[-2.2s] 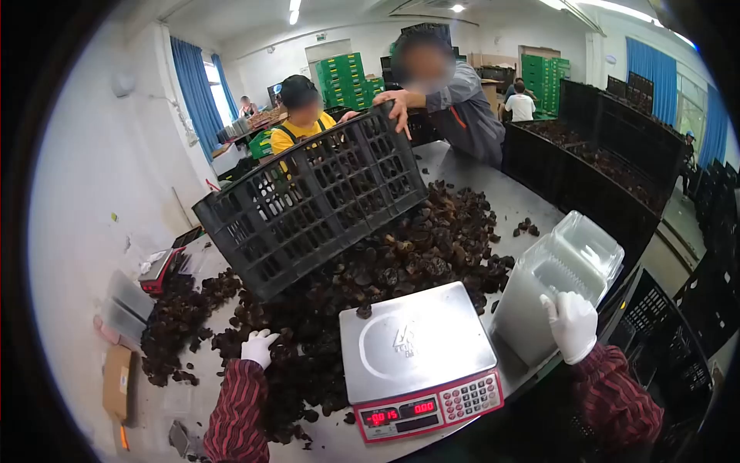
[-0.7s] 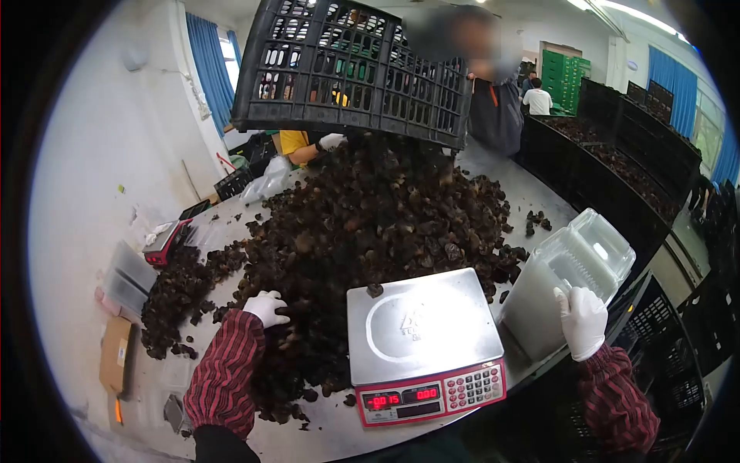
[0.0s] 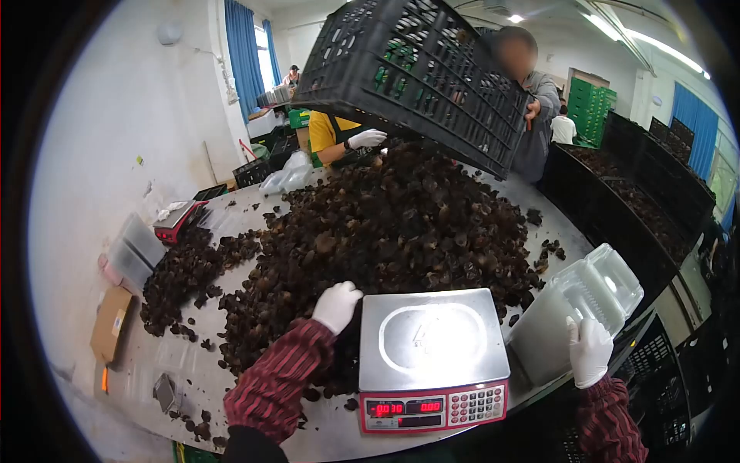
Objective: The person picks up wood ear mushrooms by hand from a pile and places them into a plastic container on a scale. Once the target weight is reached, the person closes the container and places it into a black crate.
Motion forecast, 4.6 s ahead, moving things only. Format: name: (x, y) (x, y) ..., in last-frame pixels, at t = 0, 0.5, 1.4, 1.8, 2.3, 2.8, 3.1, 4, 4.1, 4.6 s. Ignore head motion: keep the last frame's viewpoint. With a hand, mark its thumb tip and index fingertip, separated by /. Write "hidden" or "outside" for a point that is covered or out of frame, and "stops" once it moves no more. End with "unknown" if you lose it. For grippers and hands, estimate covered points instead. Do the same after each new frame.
clear plastic clamshell container: hidden hidden hidden hidden hidden (594, 301) (487, 287) (436, 338) stops
left hand: (353, 300)/(357, 300) (271, 345)/(283, 330) (354, 257)/(354, 256) (363, 298)/(369, 290) (236, 385)/(233, 378) (203, 454)/(190, 441) (266, 359)/(256, 337) (269, 378)/(276, 372) (265, 348)/(254, 327) (238, 334)/(242, 326)
right hand: (570, 322)/(582, 333) (573, 322)/(584, 332) (572, 322)/(581, 332) (573, 321)/(582, 332) (579, 319)/(588, 325) (596, 311)/(607, 319) (472, 376)/(474, 380) (475, 359)/(477, 363) stops

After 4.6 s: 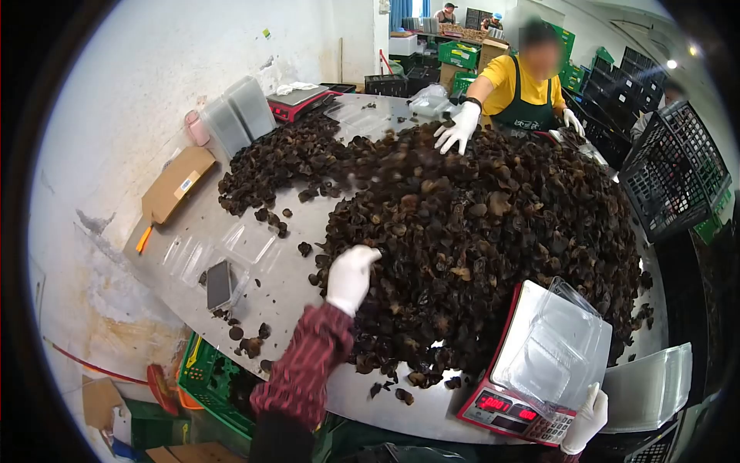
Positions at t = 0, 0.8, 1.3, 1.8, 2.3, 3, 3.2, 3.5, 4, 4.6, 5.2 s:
left hand: (368, 261)/(377, 254) (369, 228)/(379, 219) (279, 296)/(274, 286) (296, 370)/(292, 344) (406, 379)/(413, 368) (437, 403)/(443, 391) (442, 391)/(453, 378) (440, 328)/(449, 319) (272, 366)/(269, 345) (443, 405)/(451, 384) (395, 377)/(396, 358)
right hand: (596, 387)/(590, 392) (592, 384)/(590, 389) (589, 396)/(578, 405) (411, 428)/(420, 431) (397, 414)/(403, 412) (395, 421)/(401, 416) (396, 415)/(402, 412) (397, 412)/(405, 416) (398, 411)/(405, 416) (399, 413)/(401, 410) (398, 412)/(404, 416)

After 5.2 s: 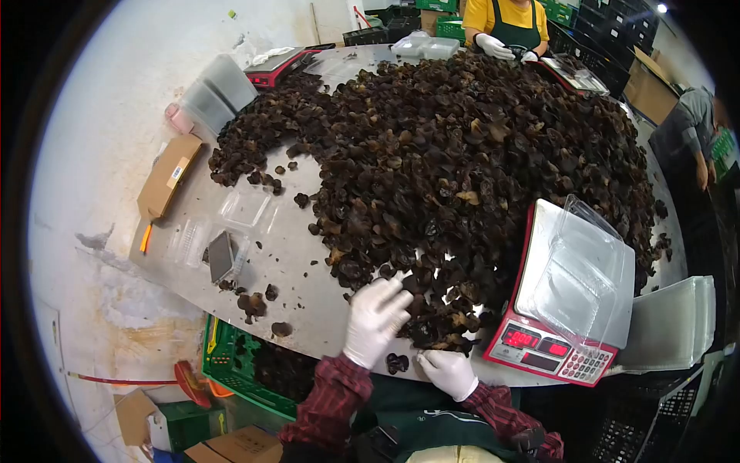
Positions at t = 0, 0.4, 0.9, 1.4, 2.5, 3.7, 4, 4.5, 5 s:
clear plastic clamshell container: (576, 273) (576, 273) (576, 273) (576, 273) (577, 276) (568, 261) (563, 271) (567, 276) (554, 271)
handful of wood ear mushrooms: (437, 326) (437, 326) (437, 321) (502, 286) (573, 295) (582, 301) (562, 296) (570, 295) (554, 290)
left hand: (411, 318)/(409, 296) (421, 374)/(423, 342) (440, 340)/(439, 307) (517, 289)/(515, 275) (440, 326)/(453, 306) (580, 323)/(609, 300) (543, 292)/(558, 268) (553, 302)/(565, 297) (550, 238)/(554, 208)
right hand: (420, 358)/(427, 363) (420, 363)/(427, 365) (444, 335)/(460, 306) (503, 291)/(521, 259) (623, 330)/(620, 327) (567, 231)/(564, 227) (610, 270)/(611, 260) (640, 321)/(636, 323) (599, 330)/(588, 343)

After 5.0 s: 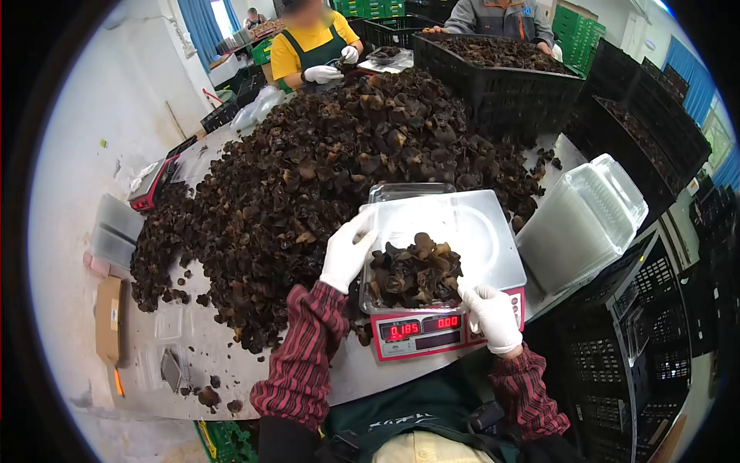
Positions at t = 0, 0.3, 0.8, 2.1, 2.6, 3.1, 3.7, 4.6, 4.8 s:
clear plastic clamshell container: (414, 255) (414, 262) (406, 273) hidden hidden (653, 357) hidden hidden hidden
left hand: (374, 236)/(367, 208) (342, 264)/(362, 247) (362, 302)/(354, 286) unknown
right hand: (462, 289)/(461, 305) (494, 275)/(467, 308) (459, 298)/(455, 312) unknown

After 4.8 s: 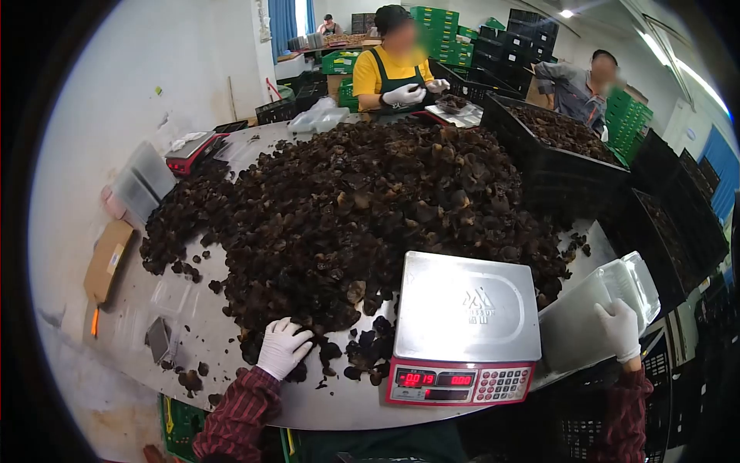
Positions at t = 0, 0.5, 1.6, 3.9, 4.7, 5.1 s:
clear plastic clamshell container: hidden hidden hidden (611, 304) (543, 256) (473, 300)
left hand: (312, 346)/(312, 335) (349, 326)/(350, 301) (327, 368)/(326, 359) (317, 399)/(319, 390) (358, 338)/(352, 314) (366, 377)/(368, 358)
right hand: (598, 309)/(611, 316) (601, 308)/(609, 317) (605, 305)/(612, 317) (608, 320)/(614, 325) (504, 354)/(510, 358) (447, 364)/(453, 354)

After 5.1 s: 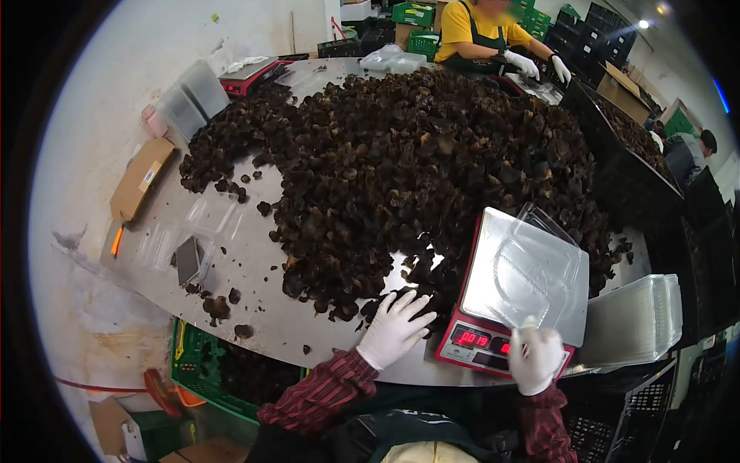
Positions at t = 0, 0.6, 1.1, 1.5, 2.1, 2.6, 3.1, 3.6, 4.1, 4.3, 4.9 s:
left hand: (423, 329)/(429, 309) (365, 261)/(365, 252) (307, 279)/(302, 273) (274, 317)/(266, 293) (388, 306)/(394, 284) (426, 330)/(433, 311) (367, 346)/(364, 324) (343, 249)/(351, 237) (249, 326)/(240, 298) (366, 340)/(368, 303) (374, 329)/(366, 292)
right hand: (513, 330)/(524, 320) (403, 378)/(415, 380) (384, 365)/(397, 369) (383, 359)/(396, 366) stops

